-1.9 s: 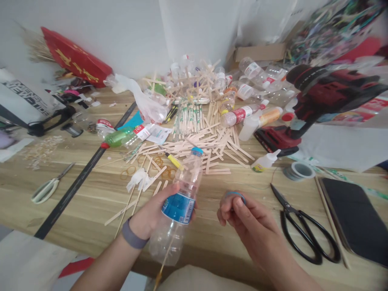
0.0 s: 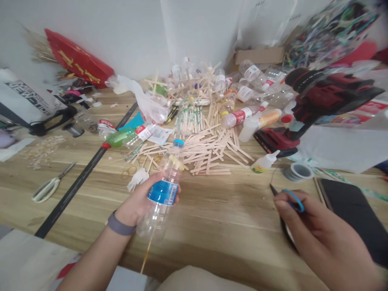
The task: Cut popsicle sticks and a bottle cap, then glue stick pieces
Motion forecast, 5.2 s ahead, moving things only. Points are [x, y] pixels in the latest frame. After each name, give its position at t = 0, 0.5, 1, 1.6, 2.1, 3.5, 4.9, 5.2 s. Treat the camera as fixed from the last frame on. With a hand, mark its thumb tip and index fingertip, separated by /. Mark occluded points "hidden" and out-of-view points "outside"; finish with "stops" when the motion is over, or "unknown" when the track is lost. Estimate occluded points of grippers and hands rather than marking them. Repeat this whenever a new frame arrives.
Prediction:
clear blue-label bottle with skewer rotor: [163, 192] [178, 201] [179, 204] [164, 193] [163, 189] [178, 201] [160, 194] [174, 202]
blue plastic pull ring on string: [293, 200] [220, 196] [219, 196] [233, 197] [280, 204] [218, 198] [323, 207] [246, 199]
left hand: [168, 172]/[178, 178] [181, 179]/[192, 185] [184, 182]/[193, 188] [170, 173]/[178, 177] [169, 171]/[178, 175] [181, 179]/[194, 184] [166, 174]/[177, 179] [179, 181]/[188, 185]
right hand: [274, 204]/[274, 205] [213, 196]/[216, 209] [213, 196]/[220, 211] [227, 197]/[234, 212] [268, 206]/[268, 209] [210, 197]/[215, 211] [298, 204]/[299, 206] [236, 198]/[228, 196]

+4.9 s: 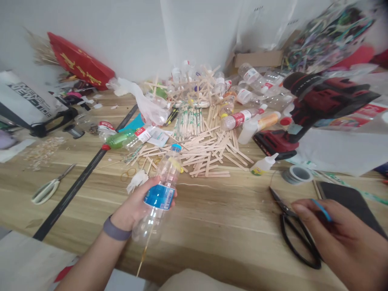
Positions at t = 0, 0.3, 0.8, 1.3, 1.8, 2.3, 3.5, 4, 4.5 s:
clear blue-label bottle with skewer rotor: [159, 196] [173, 204] [173, 211] [175, 213] [175, 211] [177, 213] [173, 207] [158, 199] [164, 203]
blue plastic pull ring on string: [322, 210] [244, 202] [227, 190] [224, 197] [235, 202] [234, 192] [253, 217] [292, 224] [339, 232]
left hand: [166, 177]/[177, 181] [178, 183]/[187, 187] [178, 189]/[194, 193] [180, 190]/[195, 193] [179, 188]/[196, 190] [182, 191]/[195, 197] [177, 186]/[188, 190] [165, 180]/[173, 184] [170, 182]/[180, 186]
right hand: [297, 207]/[298, 209] [234, 201]/[226, 199] [222, 190]/[225, 204] [218, 204]/[210, 182] [226, 209]/[222, 186] [224, 200]/[220, 172] [230, 207]/[220, 199] unknown

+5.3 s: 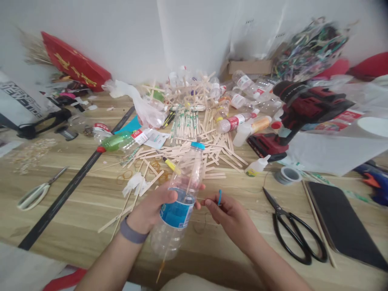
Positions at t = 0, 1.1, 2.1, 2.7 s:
clear blue-label bottle with skewer rotor: [178, 205] [175, 188] [181, 191] [178, 189]
blue plastic pull ring on string: [219, 198] hidden [247, 207] [225, 211]
left hand: [179, 192]/[197, 184] [168, 176]/[177, 173] [173, 178]/[182, 175] [170, 178]/[178, 175]
right hand: [205, 199]/[205, 212] [259, 209]/[254, 210] [242, 208]/[237, 211] [217, 235]/[223, 246]

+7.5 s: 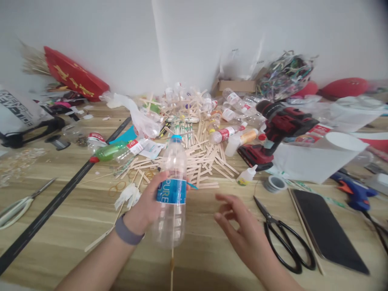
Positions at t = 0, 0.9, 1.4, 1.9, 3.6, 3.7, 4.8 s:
clear blue-label bottle with skewer rotor: [172, 192] [154, 216] [146, 214] [160, 220] [166, 223] [166, 226] [164, 223]
blue plastic pull ring on string: hidden [272, 245] [257, 241] [242, 237] [229, 249] [225, 231] [235, 246]
left hand: [169, 170]/[177, 177] [154, 193]/[173, 193] [145, 191]/[166, 192] [160, 197]/[179, 196] [169, 202]/[186, 196] [171, 204]/[188, 198] [164, 201]/[184, 195]
right hand: [216, 214]/[212, 202] [268, 238]/[277, 267] unknown

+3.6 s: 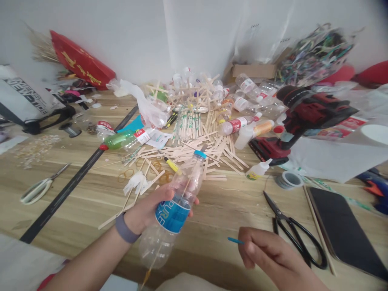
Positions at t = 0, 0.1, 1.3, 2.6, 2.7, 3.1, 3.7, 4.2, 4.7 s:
clear blue-label bottle with skewer rotor: [173, 212] [173, 214] [170, 211] [187, 190] [184, 188] [176, 185] [173, 179] [168, 193] [162, 197]
blue plastic pull ring on string: [236, 241] [233, 223] [242, 238] hidden hidden hidden hidden [203, 204] [216, 213]
left hand: [176, 191]/[193, 187] [178, 194]/[195, 188] [171, 190]/[191, 185] [181, 175]/[191, 168] [178, 174]/[189, 164] [172, 178]/[178, 160] [166, 164]/[183, 156] [170, 177]/[191, 171] [159, 179]/[181, 180]
right hand: [244, 241]/[253, 272] [233, 231]/[239, 251] [237, 246]/[243, 265] [215, 248]/[210, 265] [208, 253]/[205, 276] [204, 238]/[210, 247] [208, 201]/[203, 194] [206, 196]/[199, 200] [224, 211]/[216, 214]

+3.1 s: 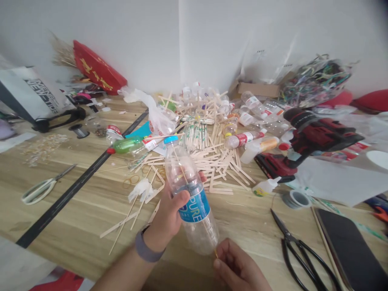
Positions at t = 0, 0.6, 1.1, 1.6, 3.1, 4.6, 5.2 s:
clear blue-label bottle with skewer rotor: [191, 198] [186, 191] [183, 206] [175, 210] [163, 205] [181, 217] [164, 206]
blue plastic pull ring on string: hidden hidden [214, 219] [226, 230] hidden [230, 232] [273, 244]
left hand: [188, 191]/[192, 172] [181, 176]/[195, 169] [187, 190]/[204, 184] [173, 191]/[192, 192] [162, 184]/[180, 187] [180, 194]/[198, 197] [162, 183]/[182, 186]
right hand: [213, 257]/[218, 268] [219, 217]/[211, 208] [217, 211]/[208, 214] [235, 228]/[225, 231] unknown

